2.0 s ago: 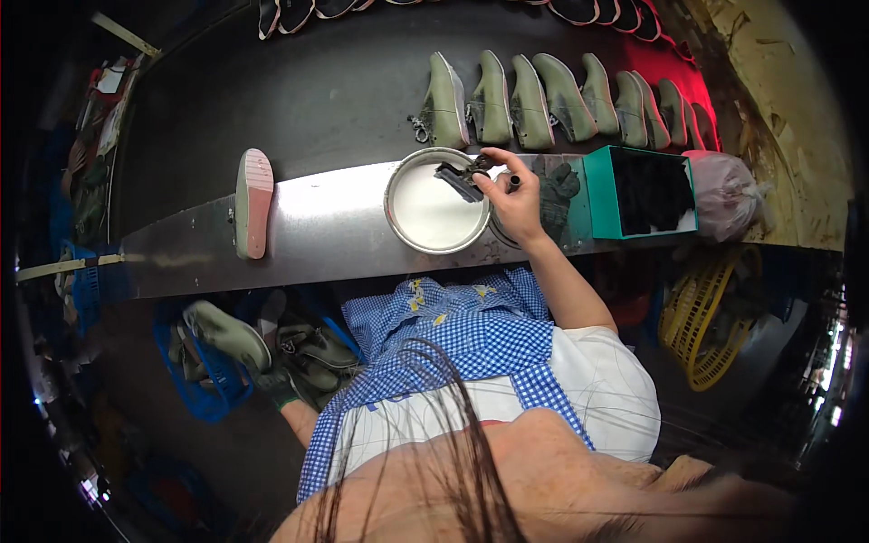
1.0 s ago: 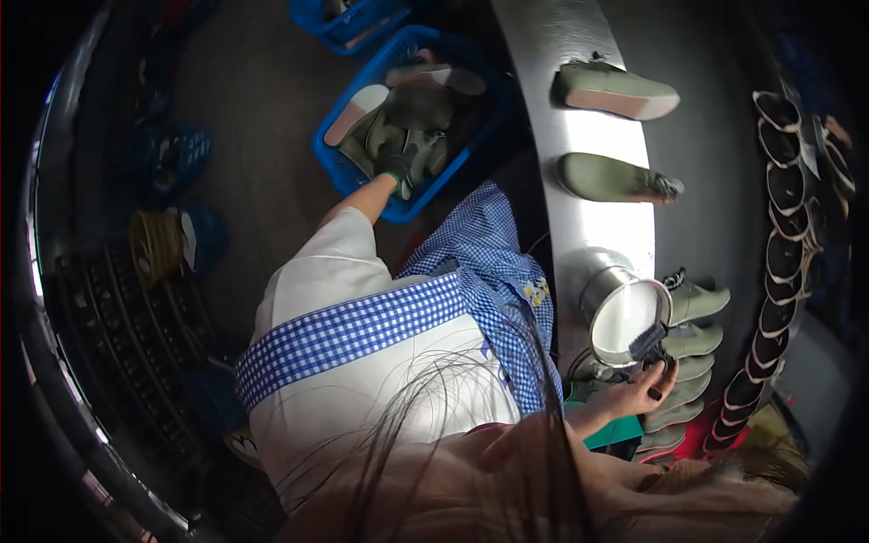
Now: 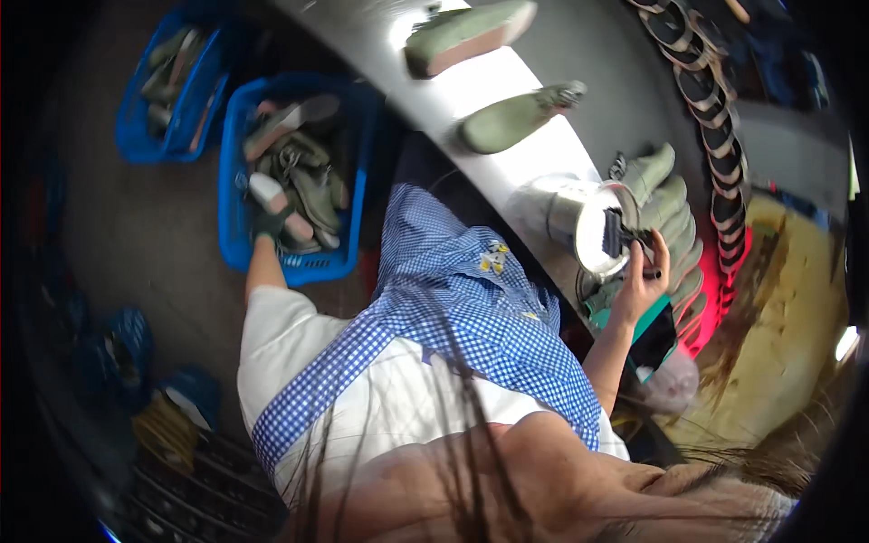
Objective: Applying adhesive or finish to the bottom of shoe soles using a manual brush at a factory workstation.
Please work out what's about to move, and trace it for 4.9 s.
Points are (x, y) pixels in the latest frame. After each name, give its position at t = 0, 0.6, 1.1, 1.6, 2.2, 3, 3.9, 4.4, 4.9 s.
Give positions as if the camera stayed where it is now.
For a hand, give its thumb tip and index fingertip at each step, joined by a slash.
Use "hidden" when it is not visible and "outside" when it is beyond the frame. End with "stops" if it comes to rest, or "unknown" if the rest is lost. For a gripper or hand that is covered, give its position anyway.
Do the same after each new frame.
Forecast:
black adhesive brush: (623, 236) (621, 236) (600, 225) (630, 233) (642, 206) (655, 197) (639, 209) (615, 246) (611, 235)
green shoe with pink sole: (281, 208) (350, 139) (556, 181) (567, 203) (590, 230) (560, 213) (614, 216) (587, 173) (590, 164)
left hand: (294, 203)/(271, 195) (308, 129)/(353, 120) (518, 140)/(535, 150) (535, 167)/(541, 147) (566, 196)/(570, 179) (540, 175)/(548, 163) (585, 162)/(588, 154) (561, 124)/(559, 120) (543, 101)/(566, 114)
right hand: (636, 244)/(654, 228) (624, 244)/(639, 235) (595, 228)/(615, 216) (626, 238)/(647, 229) (650, 211)/(665, 194) (667, 200)/(672, 194) (633, 221)/(660, 205) (609, 257)/(639, 238) (611, 246)/(637, 223)

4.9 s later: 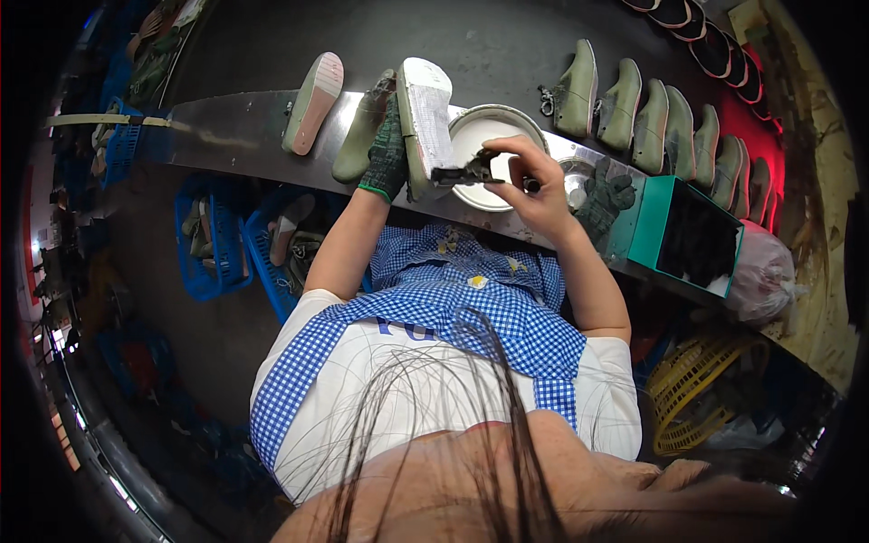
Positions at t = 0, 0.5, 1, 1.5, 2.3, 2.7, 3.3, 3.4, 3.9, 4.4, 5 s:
black adhesive brush: (466, 172) (462, 133) (548, 152) (546, 150) (534, 154) (510, 159) (513, 140) (495, 136) (487, 139) (519, 96) (482, 158)
green shoe with pink sole: (360, 129) (360, 129) (360, 129) (360, 129) (385, 140) (365, 160) (433, 173) (441, 177) (449, 172) (462, 170) (446, 137)
green shoe with pink sole: (425, 128) (440, 109) (514, 47) (558, 81) stops
left hand: (386, 108)/(421, 97) (405, 89)/(419, 85) (484, 21)/(489, 35) (458, 56)/(446, 38) (366, 173)/(348, 145) (339, 156)/(353, 148) (403, 166)/(425, 163) (411, 167)/(434, 161) (427, 165)/(447, 155) (438, 168)/(457, 149) (417, 122)/(447, 116)
right hand: (485, 180)/(482, 142) (483, 151)/(486, 111) (553, 173)/(574, 142) (564, 173)/(584, 146) (535, 170)/(556, 143) (507, 167)/(517, 142) (520, 154)/(531, 124) (508, 143)/(516, 111) (501, 129)/(506, 100) (538, 83)/(538, 83) (500, 161)/(510, 121)

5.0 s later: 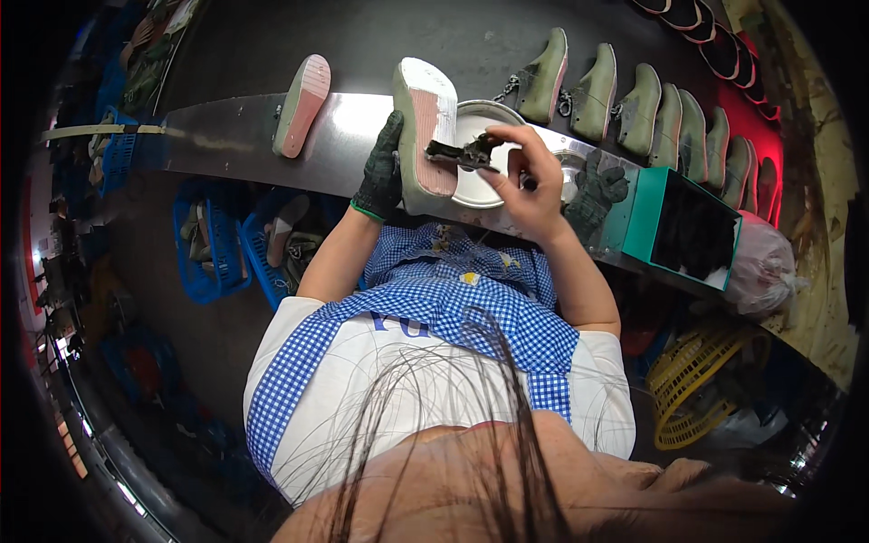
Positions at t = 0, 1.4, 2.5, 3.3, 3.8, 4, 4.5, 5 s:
black adhesive brush: (464, 155) (480, 98) (559, 144) (504, 125) (518, 125) (526, 127) (532, 157) (517, 154)
green shoe with pink sole: (426, 136) (438, 108) (547, 69) stops
green shoe with pink sole: hidden hidden hidden (296, 241) (300, 244) (312, 234) (314, 230) (324, 249)
left hand: (401, 121)/(433, 114) (414, 91)/(436, 87) (362, 133)/(349, 123) (394, 267)/(393, 260) (301, 238)/(287, 234) (313, 233)/(308, 224) (302, 219)/(293, 218) (345, 274)/(330, 257)
right hand: (483, 157)/(491, 116) (493, 107)/(504, 76) (575, 150)/(580, 126) (522, 124)/(523, 96) (536, 126)/(538, 97) (540, 133)/(542, 105) (540, 156)/(545, 124) (528, 164)/(539, 135)

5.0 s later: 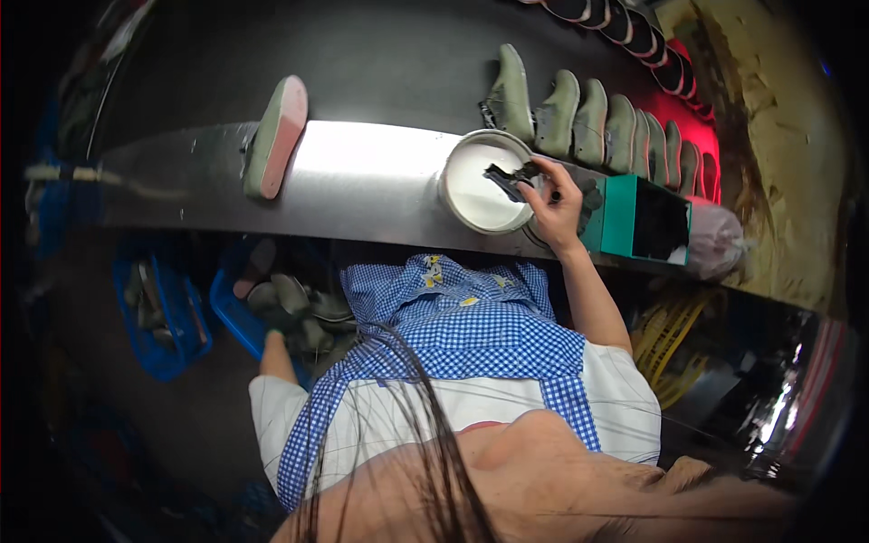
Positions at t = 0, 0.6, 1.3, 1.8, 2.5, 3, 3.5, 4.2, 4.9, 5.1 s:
black adhesive brush: (513, 178) (517, 181) (517, 164) (478, 116) (523, 131) (496, 165) (510, 155) (490, 141) (484, 167) (488, 141)
green shoe with pink sole: (278, 301) (215, 298) (328, 190) (361, 221) (347, 223) (395, 206) (419, 209) (435, 206) (425, 172) (431, 169)
left hand: (308, 324)/(288, 309) (246, 306)/(250, 290) (322, 207)/(338, 187) (347, 210)/(344, 189) (343, 210)/(348, 193) (383, 207)/(393, 191) (405, 202)/(408, 187) (436, 196)/(432, 170) (418, 158)/(427, 139) (419, 145)/(430, 129)
right hand: (524, 187)/(533, 159) (516, 191)/(531, 165) (516, 172)/(528, 144) (489, 121)/(508, 81) (527, 132)/(546, 96) (496, 166)/(505, 142) (518, 160)/(525, 132) (502, 124)/(498, 106) (500, 178)/(514, 141) (500, 153)/(513, 115)

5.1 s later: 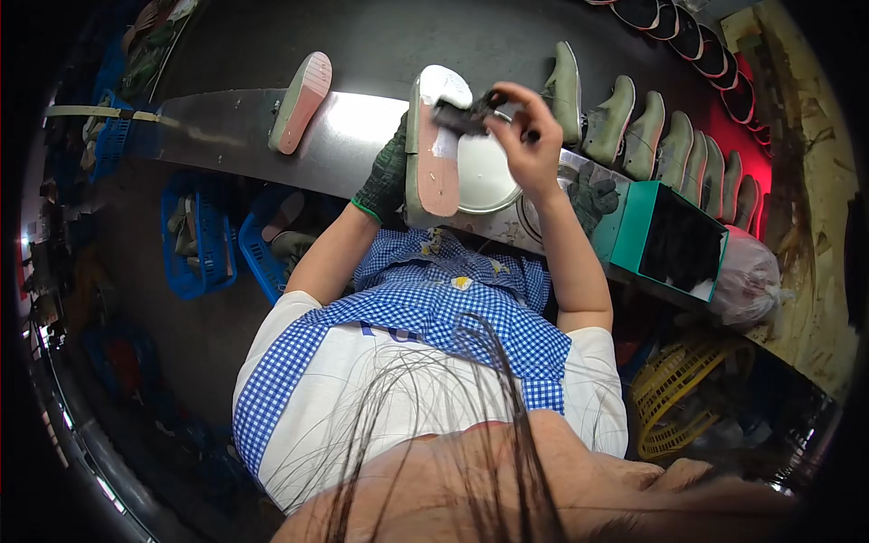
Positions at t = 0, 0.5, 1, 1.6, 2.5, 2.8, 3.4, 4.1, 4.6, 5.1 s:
black adhesive brush: (467, 117) (475, 88) (466, 163) (475, 145) (548, 145) (537, 158) (501, 170) (494, 173) (483, 176) (482, 154)
green shoe with pink sole: (299, 103) (299, 103) (299, 103) (299, 103) (299, 103) (310, 123) (312, 133) (310, 132) (308, 138) (323, 169)
green shoe with pink sole: (436, 144) (449, 145) (421, 118) (428, 93) (528, 103) stops
left hand: (416, 119)/(437, 106) (419, 118)/(439, 119) (392, 98)/(415, 110) (403, 73)/(422, 86) (416, 63)/(393, 46) (319, 111)/(294, 110) (331, 128)/(305, 128) (328, 126)/(303, 126) (324, 130)/(300, 128) (271, 132)/(230, 130)
right hand: (482, 130)/(493, 91) (488, 110)/(492, 71) (488, 176)/(487, 133) (495, 165)/(503, 126) (572, 159)/(581, 136) (560, 164)/(565, 139) (523, 175)/(526, 148) (511, 177)/(515, 150) (500, 176)/(503, 149) (503, 173)/(506, 146)

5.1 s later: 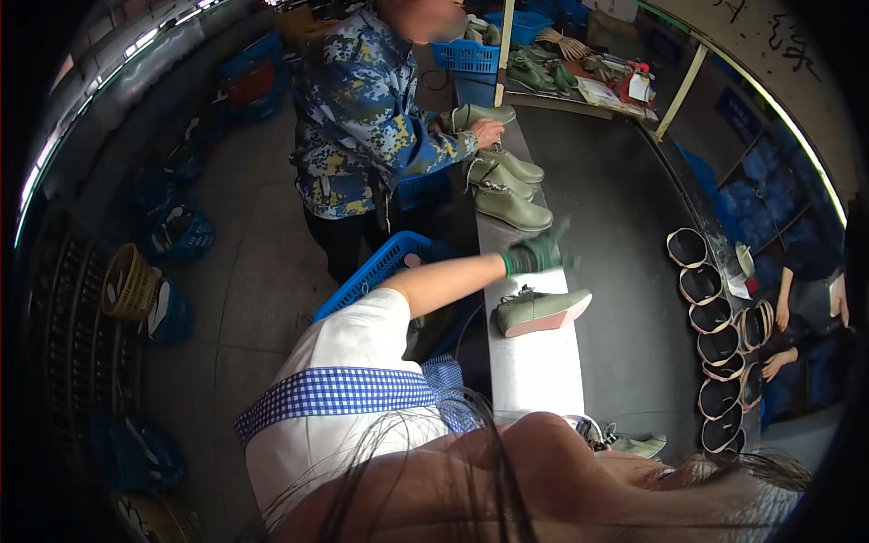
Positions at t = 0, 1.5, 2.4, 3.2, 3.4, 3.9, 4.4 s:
black adhesive brush: (593, 433) (577, 478) (567, 500) (573, 519) (602, 516) (638, 430) (680, 389)
green shoe with pink sole: (543, 312) (538, 319) (531, 332) (541, 355) (537, 368) (537, 453) (596, 386)
left hand: (571, 261)/(564, 219) (552, 334)/(566, 319) (546, 346)/(541, 327) (553, 378)/(561, 385) (550, 382)/(557, 390) (557, 445)/(567, 440) (609, 377)/(604, 387)
right hand: (585, 453)/(606, 446) (578, 491)/(599, 487) (561, 508)/(588, 507) (563, 527)/(586, 532) (590, 521)/(614, 522) (648, 449)/(670, 437) (695, 404)/(706, 393)

